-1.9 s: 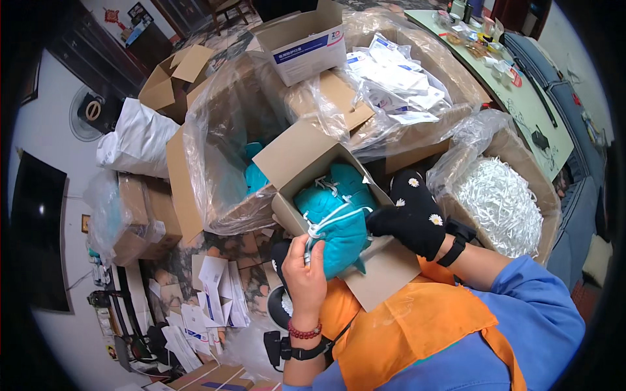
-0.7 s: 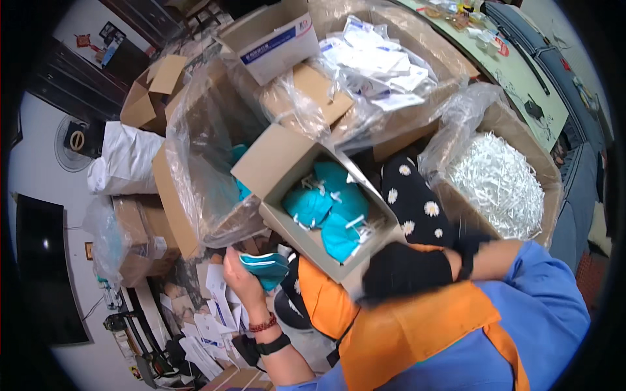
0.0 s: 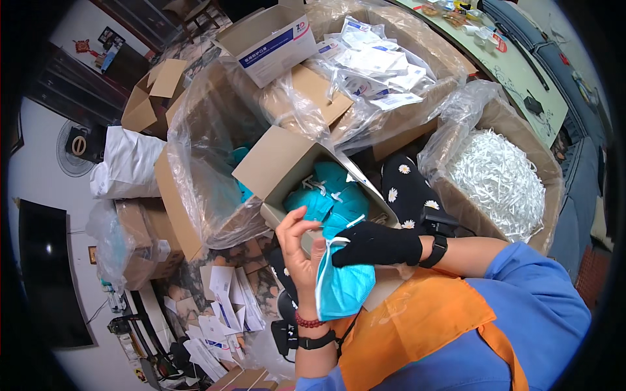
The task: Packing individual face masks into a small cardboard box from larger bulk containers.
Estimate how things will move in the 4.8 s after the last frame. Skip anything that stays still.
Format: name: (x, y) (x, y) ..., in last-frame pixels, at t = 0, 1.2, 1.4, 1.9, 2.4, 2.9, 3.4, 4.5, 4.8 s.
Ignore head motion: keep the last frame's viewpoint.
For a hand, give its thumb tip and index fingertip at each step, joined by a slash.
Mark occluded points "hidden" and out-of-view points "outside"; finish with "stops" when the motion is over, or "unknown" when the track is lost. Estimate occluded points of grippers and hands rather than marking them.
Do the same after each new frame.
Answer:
stack of teal face masks: (344, 282) (229, 220) (201, 185) (241, 153) hidden hidden hidden hidden hidden
bunch of white ear straps: (344, 233) (361, 207) (378, 150) (426, 73) hidden hidden hidden hidden hidden
stack of teal face masks: (339, 224) (339, 224) (339, 224) (349, 227) (362, 224) (369, 242) (379, 257) (337, 194) (352, 183)
bunch of white ear straps: (365, 227) (365, 227) (365, 227) (365, 227) (362, 217) (347, 217) (341, 244) (354, 235) (356, 233)
left hand: (308, 242)/(317, 232) (202, 214)/(217, 210) (184, 192)/(196, 193) (347, 227)/(347, 218) (347, 236)/(340, 229) (347, 224)/(354, 229) (298, 221)/(308, 233) (376, 222)/(371, 217) (345, 222)/(358, 235)
right hand: (335, 262)/(337, 258) (373, 220)/(364, 214) (385, 168)/(370, 156) (435, 70)/(425, 58) (492, 139)/(493, 120) (362, 245)/(374, 231) (365, 240)/(365, 242) (359, 205)/(377, 204) (366, 195)/(380, 201)

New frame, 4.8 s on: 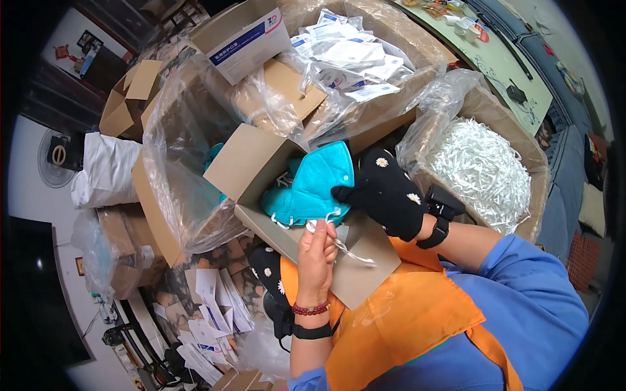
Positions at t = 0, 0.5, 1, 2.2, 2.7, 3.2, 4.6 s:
stack of teal face masks: (323, 182) (348, 190) (334, 202) (212, 139) hidden hidden hidden
bunch of white ear straps: (331, 235) (277, 236) (412, 104) hidden hidden hidden hidden
stack of teal face masks: (285, 204) (285, 204) (285, 204) (285, 204) (307, 198) (313, 204) (300, 213)
left hand: (321, 221)/(334, 233) (257, 235)/(261, 243) (421, 131)/(413, 126) (195, 176)/(194, 175) (308, 219)/(284, 188) (289, 203)/(279, 196) (288, 221)/(282, 212)
right hand: (341, 193)/(356, 198) (356, 210)/(359, 210) (357, 247)/(350, 239) (339, 240)/(338, 241) (333, 215)/(334, 210) (329, 219)/(335, 213) (342, 204)/(338, 199)

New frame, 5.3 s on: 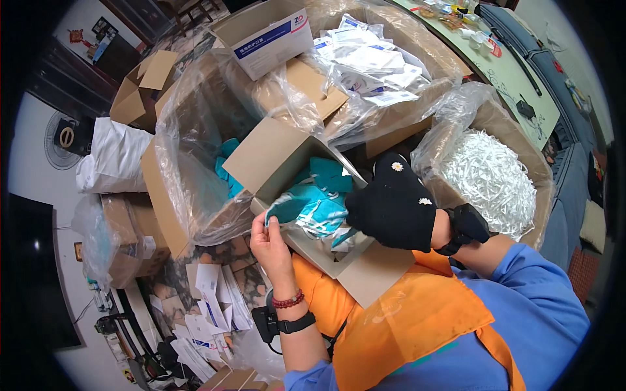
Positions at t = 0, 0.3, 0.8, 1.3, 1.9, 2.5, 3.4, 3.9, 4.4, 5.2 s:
stack of teal face masks: (307, 208) (316, 221) (332, 216) (336, 228) (333, 225) (323, 227) (349, 212) (381, 170) (375, 165) (384, 144)
left hand: (272, 217)/(274, 211) (291, 219)/(287, 211) (304, 221)/(305, 203) (318, 225)/(318, 210) (318, 225)/(317, 210) (294, 224)/(298, 213) (350, 227)/(325, 200) (303, 239)/(310, 231) (315, 239)/(320, 228) (333, 249)/(343, 259)
right hand: (368, 218)/(363, 218) (357, 224)/(352, 218) (354, 204)/(355, 198) (355, 221)/(353, 215) (355, 207)/(358, 198) (350, 215)/(349, 210) (354, 210)/(354, 196) (384, 160)/(379, 161) (378, 155)/(374, 155) (386, 136)/(381, 125)

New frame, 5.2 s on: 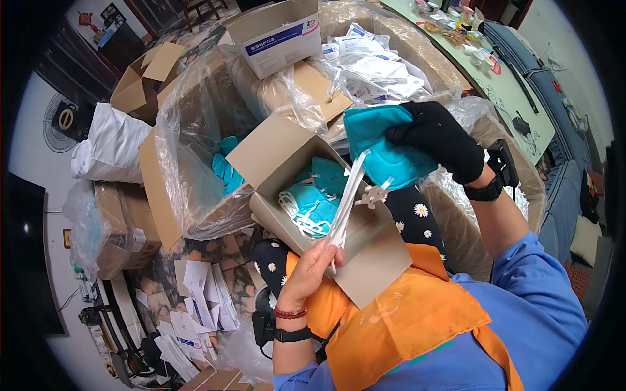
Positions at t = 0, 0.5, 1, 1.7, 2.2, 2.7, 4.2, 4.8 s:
stack of teal face masks: (389, 146) (383, 273) (368, 253) (469, 151) (377, 198) (364, 196) (414, 301) (390, 224)
bunch of white ear straps: (347, 203) hidden hidden (475, 236) (348, 284) (354, 248) hidden (346, 203)
left hand: (332, 246)/(342, 257) (341, 248)/(348, 255) (351, 262)/(355, 283) (261, 324)/(269, 331) (283, 320)/(262, 312) (371, 255)/(356, 220) (356, 329)/(365, 314) (263, 314)/(267, 310)
right hand: (394, 136)/(388, 127) (392, 263)/(362, 251) (368, 240)/(354, 235) (451, 140)/(434, 126) (372, 175)/(360, 169) (362, 176)/(347, 170) (403, 299)/(375, 294) (395, 224)/(372, 194)

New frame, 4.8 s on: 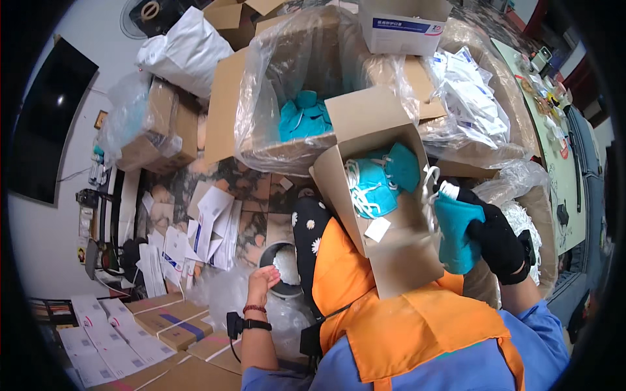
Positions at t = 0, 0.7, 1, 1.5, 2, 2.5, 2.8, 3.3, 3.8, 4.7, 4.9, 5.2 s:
stack of teal face masks: (458, 231) (429, 220) (428, 228) (428, 229) (428, 218) (420, 253) (421, 281) (427, 276) (418, 251) (419, 249) (425, 254) (422, 248)
bunch of white ear straps: (430, 195) (392, 222) (394, 209) (393, 205) (395, 205) (403, 230) (412, 247) (415, 240) (399, 249) (424, 226) (409, 271) (404, 261)
left hand: (269, 269)/(274, 266) (373, 235)/(384, 243) (420, 239)/(397, 220) (417, 238)/(393, 213) (398, 226)/(383, 214) (396, 256)/(398, 236) (380, 279)/(393, 263) (406, 252)/(400, 258) (386, 220)/(377, 230) (366, 185)/(379, 223) (397, 194)/(411, 232) (392, 185)/(399, 199)
right hand: (465, 232)/(452, 199) (442, 200)/(437, 215) (429, 218)/(419, 233) (432, 224)/(425, 250) (421, 234)/(416, 248) (438, 217)/(438, 189) (410, 275)/(399, 250) (425, 256)/(423, 251) (419, 282)/(405, 277) (425, 243)/(430, 220) (393, 265)/(390, 259) (401, 258)/(412, 258)

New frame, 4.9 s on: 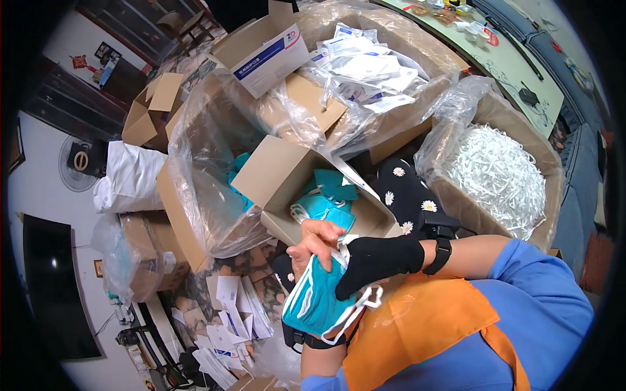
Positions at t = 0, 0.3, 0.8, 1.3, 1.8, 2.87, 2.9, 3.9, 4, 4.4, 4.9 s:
stack of teal face masks: (319, 297) (330, 284) (338, 276) (251, 272) (212, 195) (249, 155) (249, 155) hidden hidden hidden hidden
bunch of white ear straps: (352, 293) (356, 280) (375, 270) (408, 257) (532, 128) hidden hidden hidden hidden hidden hidden
stack of teal face masks: (325, 210) (325, 210) (325, 210) (325, 210) (325, 210) (355, 239) (354, 240) (340, 212) (337, 223) (355, 239) (357, 237)
left hand: (286, 252)/(329, 266) (292, 237)/(317, 235) (313, 236)/(314, 246) (215, 254)/(236, 255) (184, 200)/(191, 202) (348, 248)/(332, 233) (349, 250)/(335, 236) (332, 228)/(327, 222) (324, 238)/(322, 232) (332, 254)/(334, 245) (336, 255)/(339, 244)
right hand: (339, 292)/(344, 284) (346, 282)/(367, 269) (352, 262)/(378, 263) (410, 255)/(406, 255) (534, 133)/(533, 121) (384, 203)/(385, 200) (380, 205)/(381, 200) (534, 162)/(530, 151) (524, 150)/(520, 137) (472, 151)/(471, 137) (380, 216)/(380, 211)

